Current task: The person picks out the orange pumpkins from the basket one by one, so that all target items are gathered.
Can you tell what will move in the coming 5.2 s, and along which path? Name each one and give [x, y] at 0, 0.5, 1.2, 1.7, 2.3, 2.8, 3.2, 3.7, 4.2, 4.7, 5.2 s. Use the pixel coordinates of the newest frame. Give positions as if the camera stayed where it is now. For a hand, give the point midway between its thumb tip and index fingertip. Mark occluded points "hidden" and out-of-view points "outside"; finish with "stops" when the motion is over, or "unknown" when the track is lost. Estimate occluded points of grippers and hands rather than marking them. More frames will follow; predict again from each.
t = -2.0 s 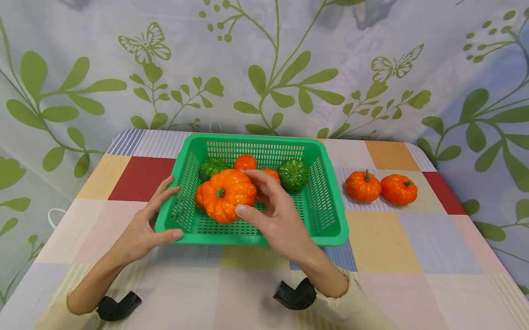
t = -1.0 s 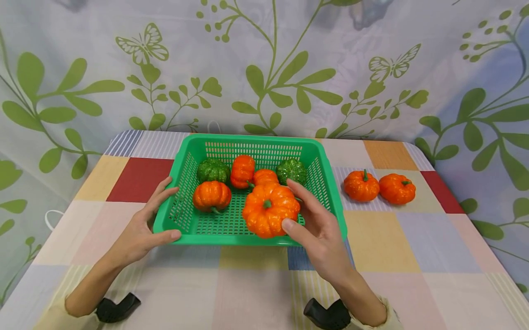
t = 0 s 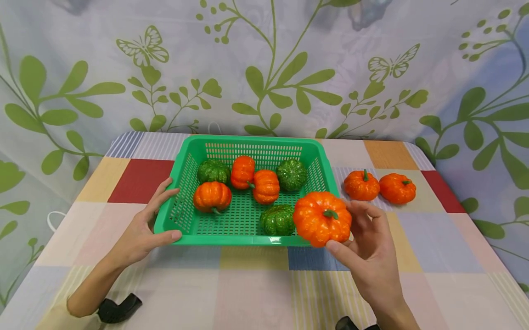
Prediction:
orange toy pumpkin: [322, 218] [354, 223] [375, 220] [376, 214] [373, 216] stops
right hand: [344, 224] [366, 226] [384, 222] [385, 213] [384, 215] [384, 215] [386, 215] [388, 216] [392, 215] [379, 219] [353, 212]

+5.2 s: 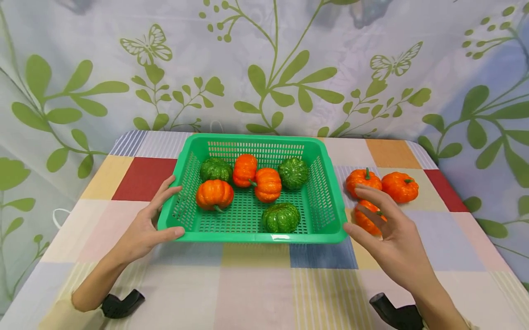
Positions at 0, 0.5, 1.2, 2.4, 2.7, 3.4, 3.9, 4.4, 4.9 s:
right hand: [354, 210] [322, 195] [289, 190] [267, 186] [266, 188] [266, 193] [269, 190] [267, 190] [268, 186]

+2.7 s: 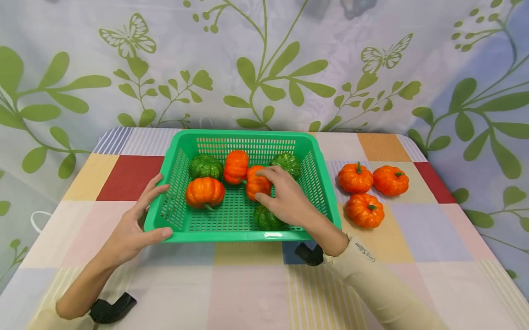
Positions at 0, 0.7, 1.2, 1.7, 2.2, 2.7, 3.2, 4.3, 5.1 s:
orange toy pumpkin: [258, 183] [256, 185] [259, 189] [258, 190] [258, 187] [258, 182] [255, 180] [274, 183] [303, 187]
right hand: [258, 185] [258, 191] [260, 187] [259, 187] [260, 183] [264, 176] [265, 175] [285, 177] [319, 188]

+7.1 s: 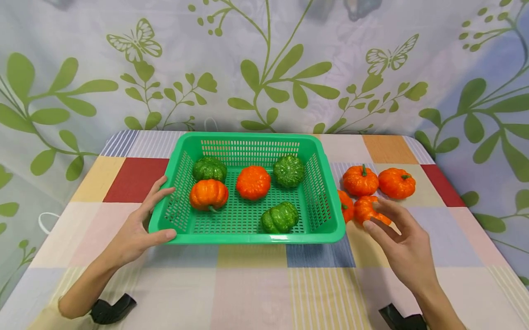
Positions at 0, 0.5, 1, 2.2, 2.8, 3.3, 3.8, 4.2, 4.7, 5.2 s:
orange toy pumpkin: [344, 205] [344, 205] [344, 205] [344, 202] [345, 203] [345, 205] [350, 209] [355, 218] [368, 222] [406, 211]
right hand: [376, 213] [374, 213] [367, 207] [342, 201] [341, 201] [342, 204] [348, 211] [356, 219] [375, 226] [417, 210]

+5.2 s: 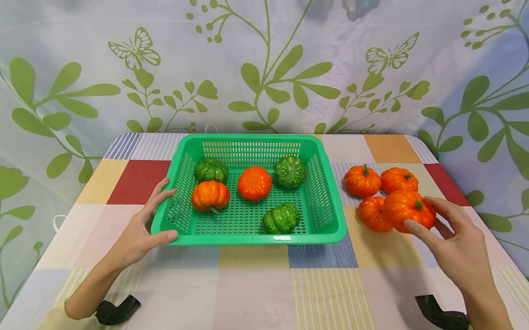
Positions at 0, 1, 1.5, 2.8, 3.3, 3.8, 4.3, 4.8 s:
right hand: [420, 209] [428, 208] [424, 209] [390, 193] [319, 173] [279, 158] [258, 168] [257, 176]

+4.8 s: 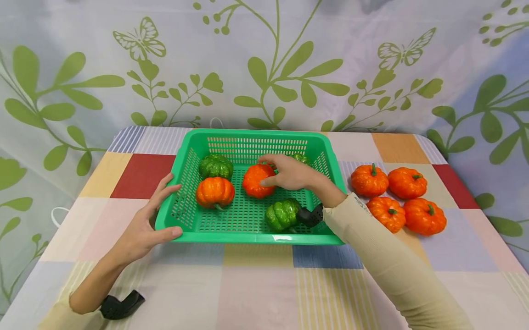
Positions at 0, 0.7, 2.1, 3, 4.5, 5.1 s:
orange toy pumpkin: [260, 181] [260, 178] [270, 172] [307, 195] [370, 227] [377, 238]
right hand: [262, 173] [264, 172] [269, 165] [305, 184] [365, 228] [382, 233]

